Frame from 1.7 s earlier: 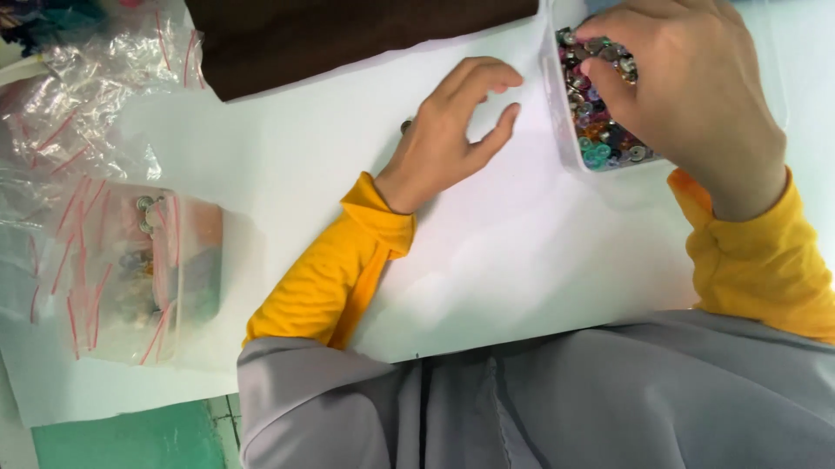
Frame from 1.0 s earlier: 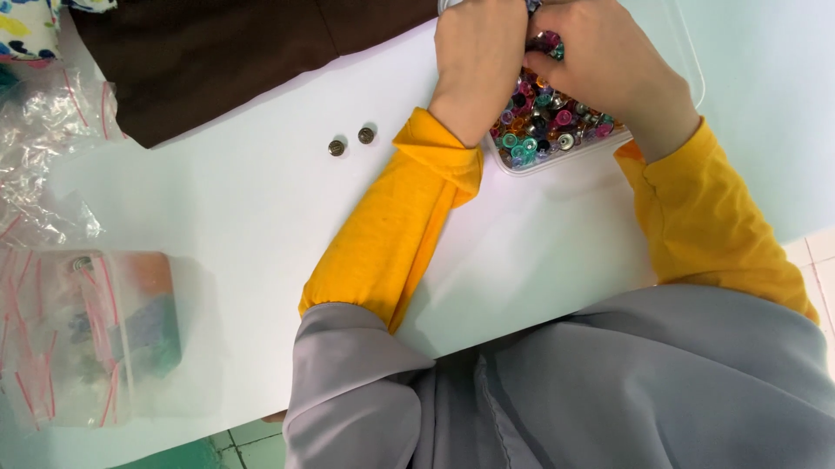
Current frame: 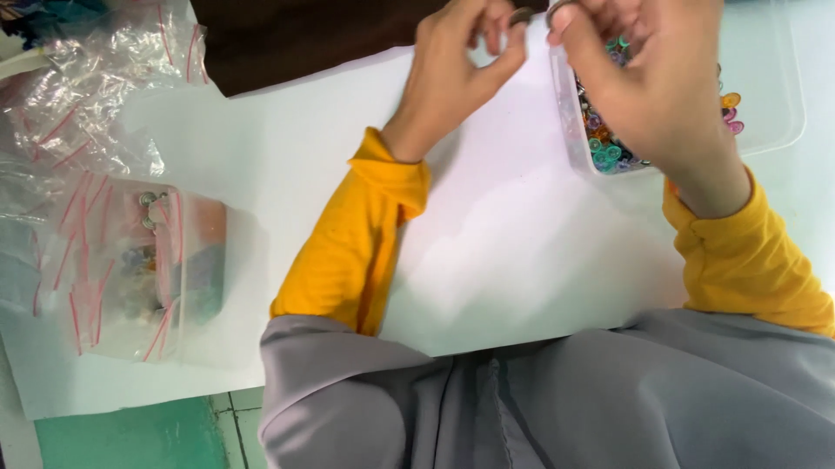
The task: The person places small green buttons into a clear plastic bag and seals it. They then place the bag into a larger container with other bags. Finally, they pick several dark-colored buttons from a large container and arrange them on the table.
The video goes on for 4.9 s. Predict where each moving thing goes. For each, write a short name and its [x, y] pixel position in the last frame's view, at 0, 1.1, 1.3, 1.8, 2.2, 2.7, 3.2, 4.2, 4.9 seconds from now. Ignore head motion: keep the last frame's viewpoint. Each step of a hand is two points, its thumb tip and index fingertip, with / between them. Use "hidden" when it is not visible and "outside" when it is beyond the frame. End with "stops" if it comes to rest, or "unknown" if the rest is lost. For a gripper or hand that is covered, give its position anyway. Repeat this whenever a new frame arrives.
dark round button: [519, 17] [363, 132] [361, 131] [352, 137] stops
dark round button: [558, 10] [403, 107] [386, 125] stops
left hand: [516, 32]/[509, 22] [355, 139]/[356, 134] [356, 139]/[356, 136] [354, 143]/[351, 138] [354, 146]/[356, 127] [356, 147]/[355, 126] [355, 145]/[349, 121] [577, 74]/[602, 72] [595, 62]/[607, 71]
right hand: [539, 23]/[542, 47] [399, 112]/[402, 107] [381, 126]/[387, 128] [381, 130]/[382, 133] [387, 123]/[385, 133] [385, 120]/[388, 132] [400, 116]/[409, 111] [639, 73]/[643, 42] [635, 58]/[642, 53]

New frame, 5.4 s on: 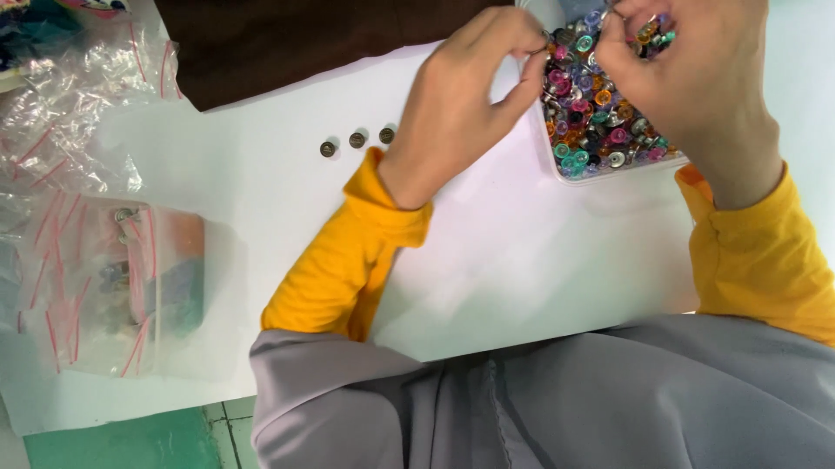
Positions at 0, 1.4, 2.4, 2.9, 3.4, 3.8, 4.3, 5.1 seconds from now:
dark round button: [541, 51] [387, 155] stops
left hand: [528, 61]/[522, 69] [383, 167]/[384, 165] [372, 157]/[368, 142] [587, 151]/[565, 122] [550, 87]/[569, 106] [578, 54]/[601, 40] [556, 65]/[592, 61] [541, 67]/[569, 67]

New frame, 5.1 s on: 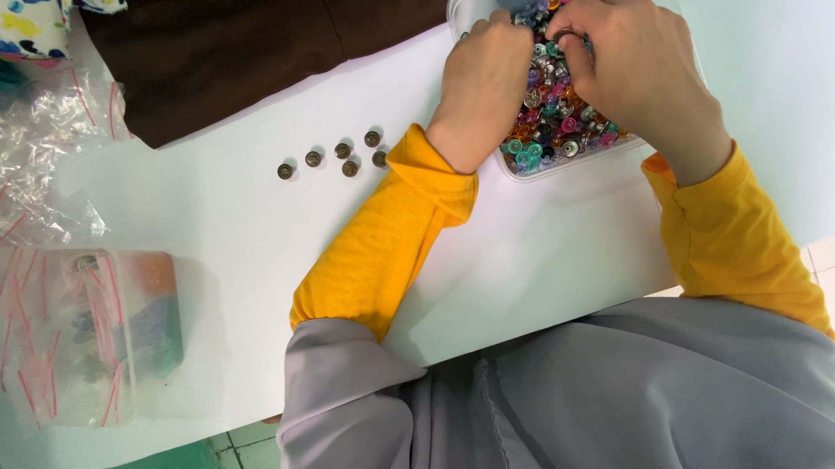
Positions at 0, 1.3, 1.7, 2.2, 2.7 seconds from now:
dark round button: hidden hidden [251, 196] [277, 206] hidden
dark round button: [568, 35] [534, 33] [371, 186] [321, 186] [324, 183]
left hand: [490, 66]/[516, 64] [391, 12]/[375, 38] [261, 203]/[256, 191] [283, 214]/[276, 207] [290, 204]/[282, 198]
right hand: [573, 37]/[557, 34] [537, 40]/[551, 47] [369, 202]/[366, 186] [320, 187]/[324, 179] [320, 187]/[330, 175]

